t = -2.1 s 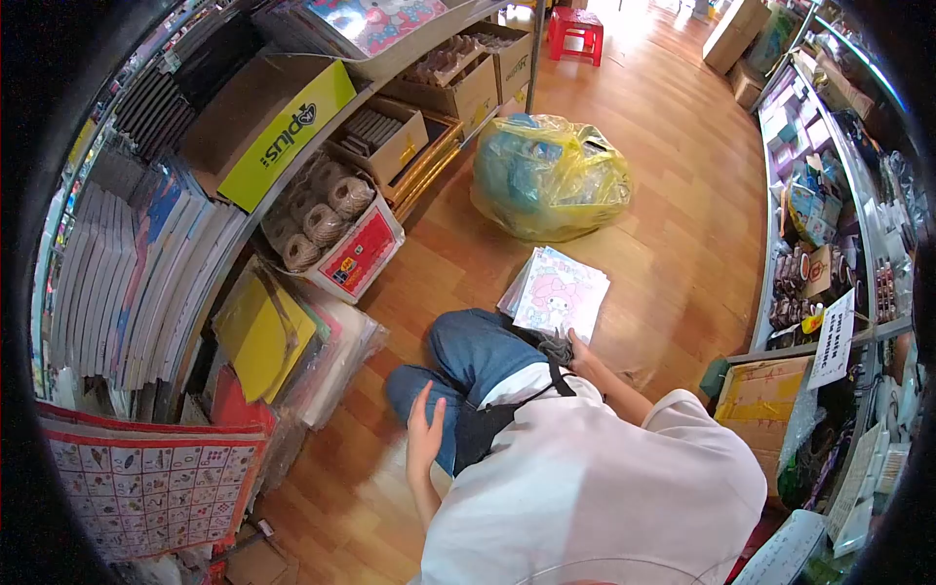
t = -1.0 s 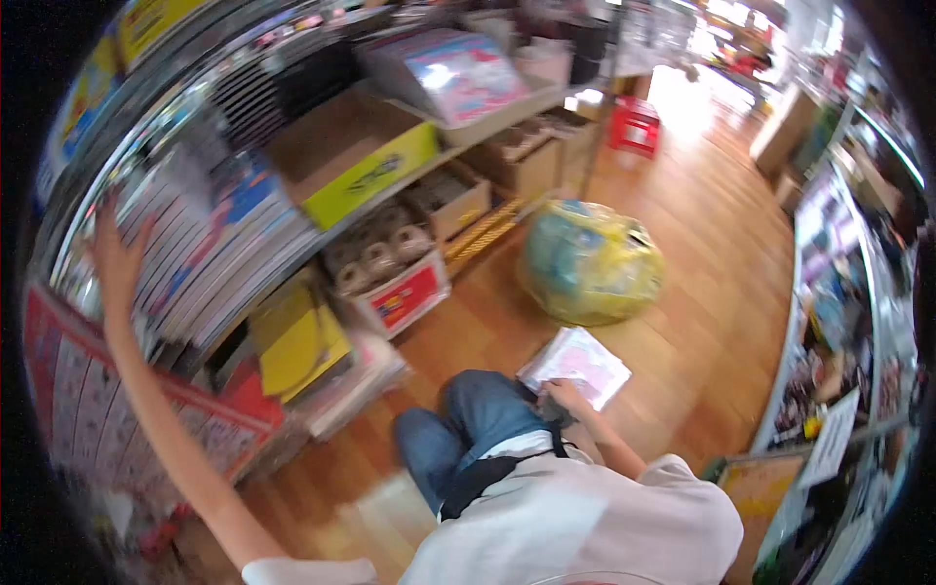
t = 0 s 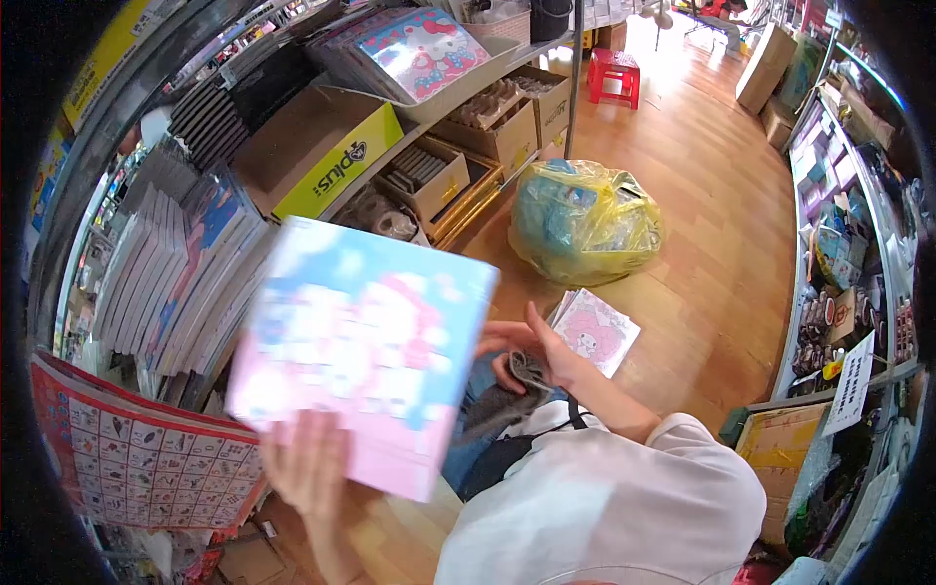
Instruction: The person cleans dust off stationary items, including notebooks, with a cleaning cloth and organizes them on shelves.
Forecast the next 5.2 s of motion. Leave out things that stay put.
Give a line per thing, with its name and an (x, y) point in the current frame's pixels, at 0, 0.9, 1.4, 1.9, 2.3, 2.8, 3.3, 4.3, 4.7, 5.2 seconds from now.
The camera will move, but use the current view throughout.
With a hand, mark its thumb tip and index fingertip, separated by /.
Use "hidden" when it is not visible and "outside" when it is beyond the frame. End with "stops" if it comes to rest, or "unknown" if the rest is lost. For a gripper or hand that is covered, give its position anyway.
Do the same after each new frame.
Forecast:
dark grey cleaning cloth: (512, 392) (503, 412) (414, 394) (438, 346) (456, 309) (452, 310) (458, 306) (445, 321) (385, 386) (361, 393)
pink and blue Hello Kitty painting kit: (363, 354) (403, 380) (424, 382) (416, 385) (397, 388) (395, 389) (400, 390) (398, 396) (406, 383) (408, 391)
left hand: (337, 428)/(331, 420) (357, 449)/(377, 398) (377, 435)/(394, 397) (378, 434)/(397, 394) (361, 439)/(378, 396) (358, 439)/(373, 399) (363, 437)/(381, 398) (356, 446)/(378, 401) (356, 433)/(377, 397) (344, 442)/(367, 401)
right hand: (529, 302)/(479, 339) (477, 353)/(464, 354) (438, 419)/(413, 392) (439, 393)/(425, 366) (445, 362)/(436, 329) (441, 361)/(428, 332) (445, 364)/(431, 332) (446, 382)/(422, 350) (417, 441)/(381, 425) (395, 447)/(360, 434)

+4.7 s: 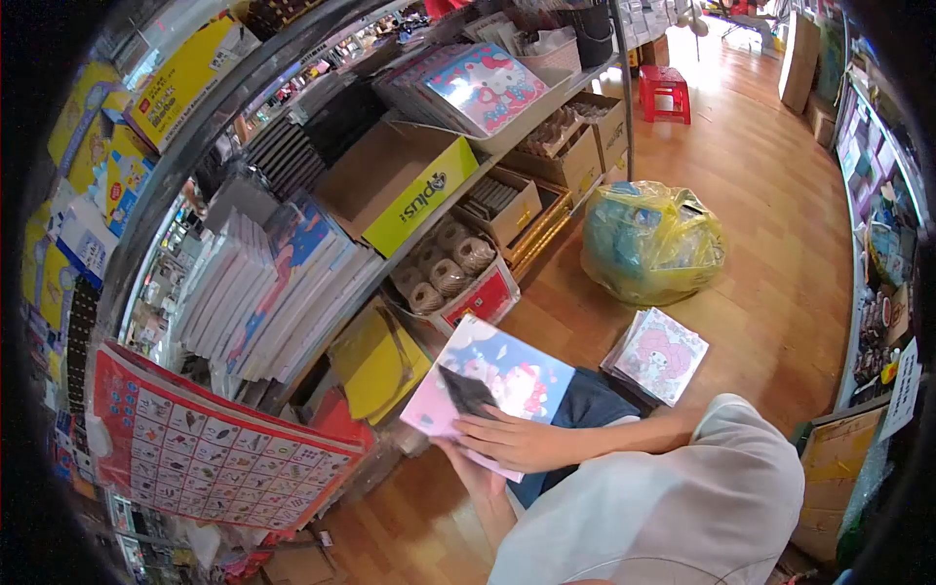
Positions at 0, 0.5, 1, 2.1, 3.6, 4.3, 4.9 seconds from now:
dark grey cleaning cloth: (468, 395) (444, 402) (451, 393) (465, 365) (508, 366) (504, 391) (561, 339)
pink and blue Hello Kitty painting kit: (487, 393) (488, 401) (488, 401) (508, 396) (466, 426) (460, 415) (525, 416)
left hand: (437, 438)/(458, 408) (424, 447)/(448, 411) (427, 447)/(449, 410) (450, 441)/(469, 407) (420, 466)/(440, 431) (426, 449)/(438, 419) (470, 441)/(499, 428)
right hand: (495, 447)/(462, 430) (473, 453)/(440, 439) (481, 436)/(453, 423) (476, 431)/(448, 409) (517, 419)/(491, 399) (525, 442)/(495, 423) (543, 356)/(538, 333)

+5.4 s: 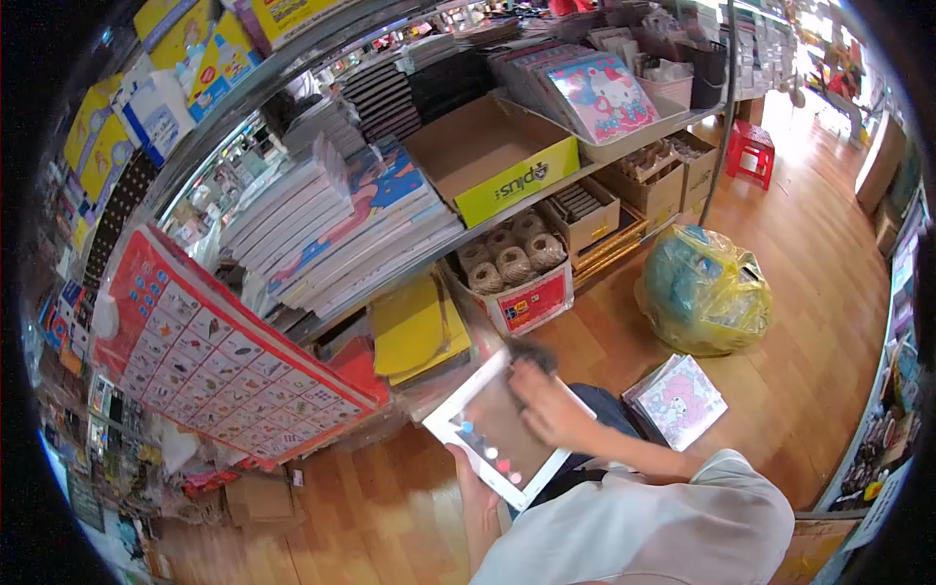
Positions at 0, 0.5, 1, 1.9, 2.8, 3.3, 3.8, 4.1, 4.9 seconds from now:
dark grey cleaning cloth: (532, 360) (565, 354) (526, 365) (567, 363) (538, 381) (600, 361) (551, 361) (546, 395) (681, 431)
pink and blue Hello Kitty painting kit: (509, 426) (526, 403) (491, 408) (572, 422) (484, 407) (528, 402) (500, 419) (534, 386) (646, 372)
left hand: (450, 446)/(481, 427) (456, 422)/(488, 402) (415, 440)/(456, 411) (494, 418)/(526, 410) (415, 425)/(444, 400) (495, 438)/(506, 416) (461, 447)/(497, 416) (480, 412)/(509, 391) (636, 393)/(641, 386)
right hand: (526, 410)/(512, 379) (541, 408)/(525, 377) (515, 425)/(499, 395) (538, 402)/(530, 373) (541, 450)/(511, 421) (577, 367)/(578, 344) (542, 423)/(530, 390) (536, 484)/(519, 437) (687, 407)/(675, 403)

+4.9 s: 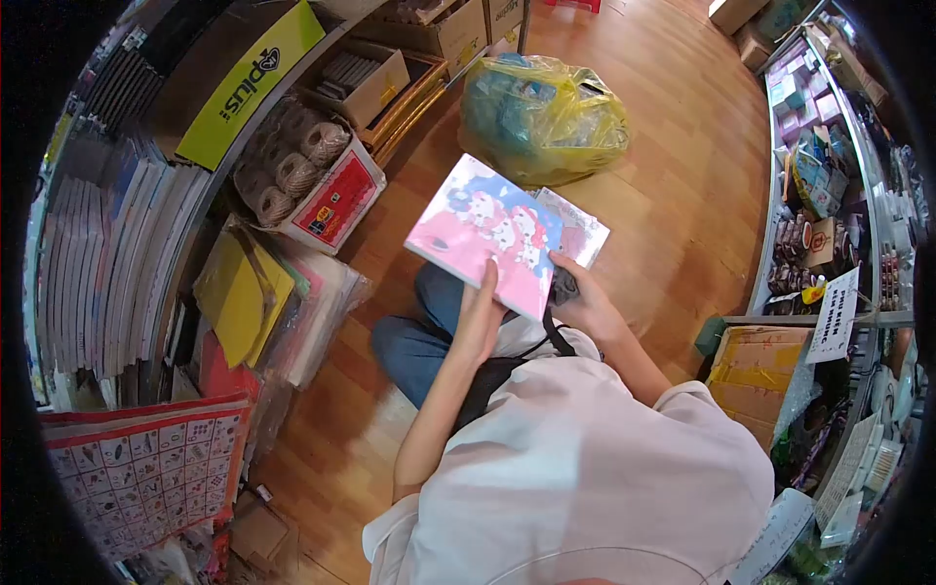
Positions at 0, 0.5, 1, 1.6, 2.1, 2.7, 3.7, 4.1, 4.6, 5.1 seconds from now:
dark grey cleaning cloth: (563, 285) (614, 272) (621, 256) (628, 232) (600, 279) (612, 288) (568, 299) (563, 283) (413, 375) (453, 365)
pink and blue Hello Kitty painting kit: (486, 234) (567, 240) (568, 237) (569, 225) (561, 239) stops
light blue Cinnamoroll painting kit: hidden hidden hidden hidden hidden hidden (57, 220) (44, 241) (273, 315) (323, 344)
left hand: (482, 266)/(489, 250) (362, 368)/(376, 352) (361, 365)/(378, 349) (362, 375)/(379, 359) unknown
right hand: (559, 255)/(542, 254) (608, 248)/(603, 247) (611, 231)/(604, 228) (613, 216)/(604, 214) (599, 253)/(589, 255) (591, 265)/(600, 267) (544, 282)/(551, 278) (533, 257)/(535, 253) (360, 321)/(355, 272) (405, 336)/(393, 324)

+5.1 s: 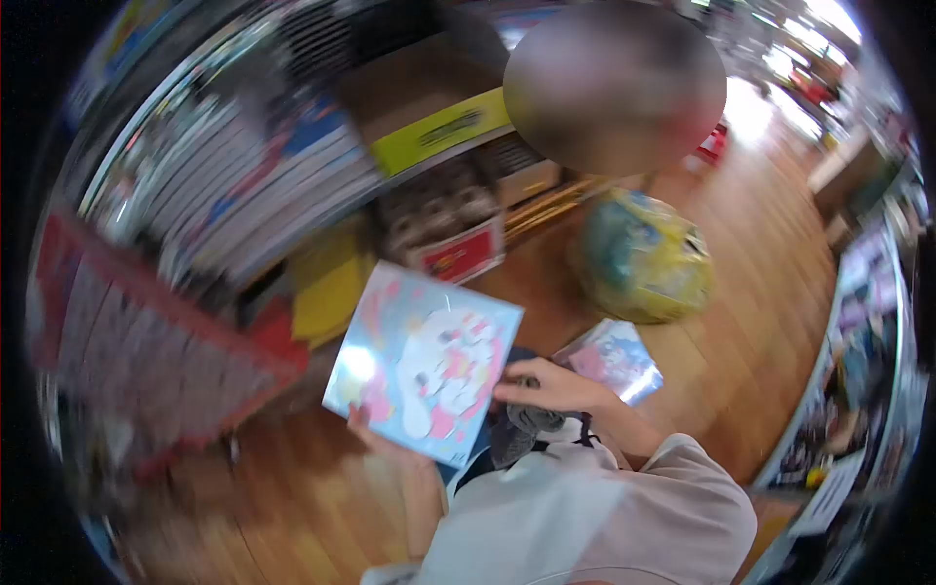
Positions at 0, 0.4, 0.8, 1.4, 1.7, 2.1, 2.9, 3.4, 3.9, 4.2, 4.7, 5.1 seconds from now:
dark grey cleaning cloth: (522, 424) (497, 345) (478, 320) (414, 379) (432, 353) (486, 297) (465, 370) (588, 356) (525, 311) (485, 313) (431, 343) (398, 358)
light blue Cinnamoroll painting kit: (424, 363) (438, 354) (455, 365) (425, 359) (489, 360) (506, 383) (432, 383) (522, 332) (467, 365) (392, 382) (390, 406) (389, 410)
left hand: (352, 408)/(374, 363) (386, 405)/(399, 368) (361, 407)/(392, 361) (354, 404)/(384, 357) (376, 404)/(419, 360) (413, 407)/(425, 371) (348, 407)/(377, 363) (422, 391)/(380, 365) (386, 397)/(414, 362) (350, 415)/(375, 372) (366, 412)/(398, 375) (352, 415)/(384, 378)
right hand: (499, 387)/(487, 375) (450, 402)/(450, 355) (440, 385)/(438, 344) (436, 433)/(414, 396) (421, 419)/(410, 377) (445, 369)/(431, 329) (465, 456)/(434, 413) (567, 340)/(557, 328) (495, 376)/(497, 332) (461, 379)/(455, 329) (417, 405)/(398, 358) (406, 413)/(378, 372)

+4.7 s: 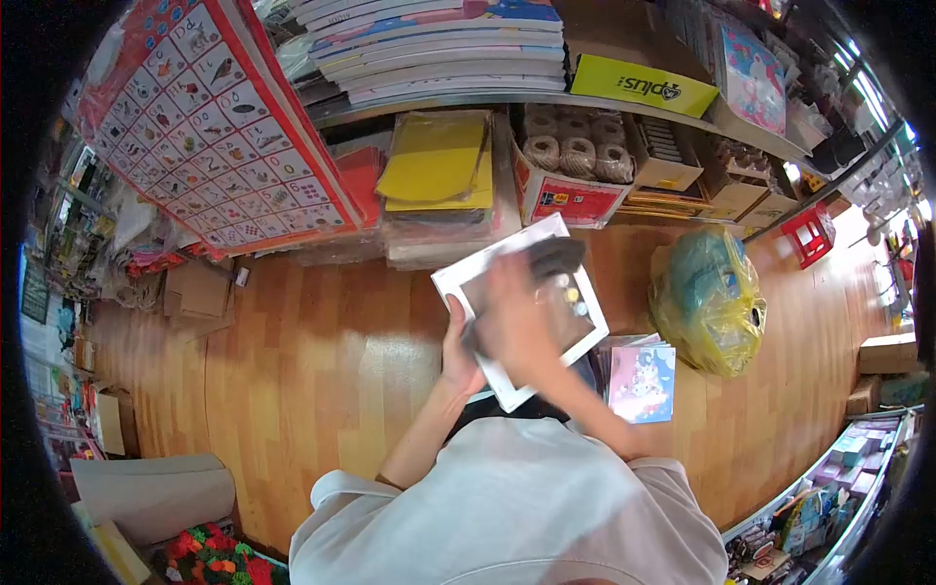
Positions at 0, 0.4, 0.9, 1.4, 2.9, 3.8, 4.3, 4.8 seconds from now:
dark grey cleaning cloth: (544, 266) (504, 264) (523, 271) (568, 299) (665, 451) (646, 401) (640, 384) (568, 403)
light blue Cinnamoroll painting kit: (521, 309) (505, 312) (487, 306) (490, 293) (693, 401) (654, 414) stops
pink and purple Kuromi painting kit: hidden hidden hidden hidden hidden outside (554, 145) (540, 299)
left hand: (442, 301)/(488, 280) (424, 297)/(472, 276) (413, 295)/(467, 276) (406, 283)/(454, 264) (520, 348)/(527, 322) outside (495, 224)/(523, 206) (438, 321)/(454, 287)
right hand: (494, 319)/(505, 264) (478, 322)/(477, 267) (497, 325)/(485, 278) (530, 349)/(540, 299) (685, 424)/(672, 433) (645, 368)/(642, 368) (683, 353)/(645, 315) (586, 351)/(587, 325)

